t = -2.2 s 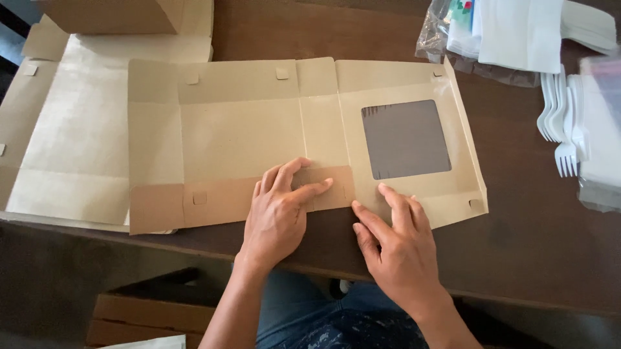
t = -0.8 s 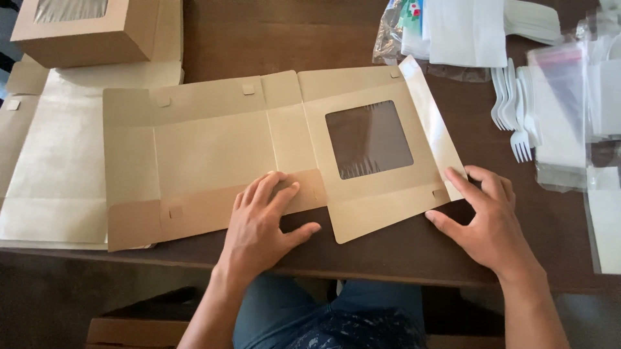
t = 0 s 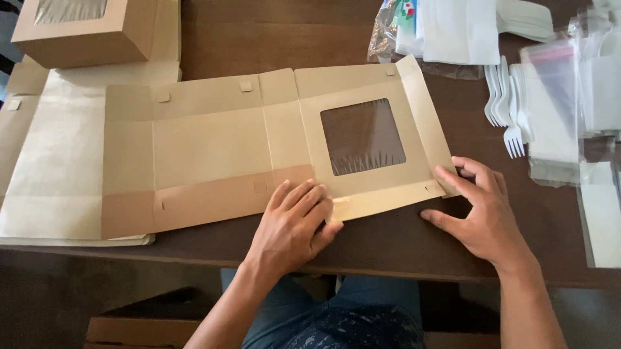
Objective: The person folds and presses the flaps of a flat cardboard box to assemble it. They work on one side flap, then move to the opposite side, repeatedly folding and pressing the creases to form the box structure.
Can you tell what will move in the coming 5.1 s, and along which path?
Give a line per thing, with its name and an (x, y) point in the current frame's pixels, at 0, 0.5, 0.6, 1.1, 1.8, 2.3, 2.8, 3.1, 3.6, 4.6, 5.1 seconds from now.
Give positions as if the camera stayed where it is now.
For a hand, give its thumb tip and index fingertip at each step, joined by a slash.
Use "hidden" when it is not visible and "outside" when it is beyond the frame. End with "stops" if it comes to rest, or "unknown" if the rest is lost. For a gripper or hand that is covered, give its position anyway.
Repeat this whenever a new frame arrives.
left hand: (339, 222)/(329, 208) (323, 191)/(316, 202) (319, 191)/(316, 200) (322, 188)/(312, 201) (324, 198)/(338, 186) (320, 194)/(334, 189) (297, 196)/(334, 179) (302, 194)/(332, 181) (298, 194)/(331, 180) (307, 191)/(331, 178) unknown
right hand: (427, 216)/(436, 171) (433, 187)/(433, 179) (433, 188)/(435, 181) (425, 184)/(439, 181) (421, 180)/(422, 169) (411, 194)/(406, 193) (372, 208)/(358, 193) (326, 214)/(319, 206) (360, 209)/(347, 193) (434, 202)/(415, 179) (431, 202)/(415, 179)

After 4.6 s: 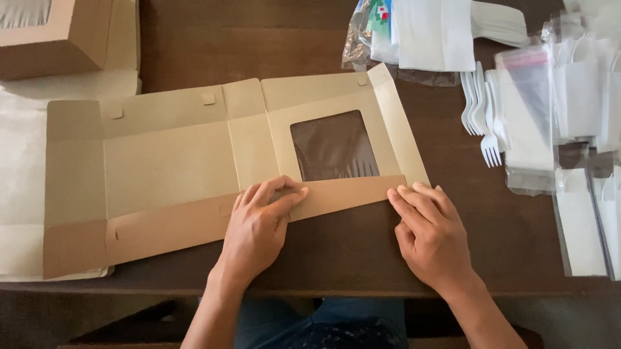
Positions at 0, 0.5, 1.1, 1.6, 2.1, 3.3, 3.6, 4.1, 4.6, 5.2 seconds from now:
right hand: (411, 215)/(391, 192) (408, 215)/(391, 192) (406, 215)/(389, 192) (406, 216)/(388, 192) (403, 216)/(388, 193) (328, 232)/(322, 210) (376, 218)/(373, 198) (408, 209)/(407, 193) (338, 228)/(342, 205) (290, 238)/(288, 219)

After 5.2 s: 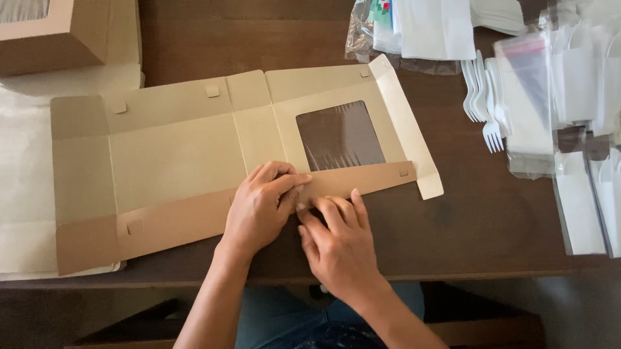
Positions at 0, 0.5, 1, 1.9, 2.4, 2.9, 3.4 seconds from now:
flat cardboard box blank with window: (241, 152) (241, 153) (242, 152) (234, 152) (185, 161) stops
left hand: (296, 186)/(307, 179) (300, 188)/(307, 183) (298, 188)/(305, 181) (37, 226)/(47, 245) (45, 226)/(15, 206) (256, 193)/(259, 190) (251, 192)/(252, 195)
right hand: (303, 226)/(300, 209) (375, 206)/(373, 190) (397, 198)/(393, 186) (391, 204)/(388, 183) (347, 213)/(339, 190) (349, 211)/(342, 191) (297, 229)/(291, 203)

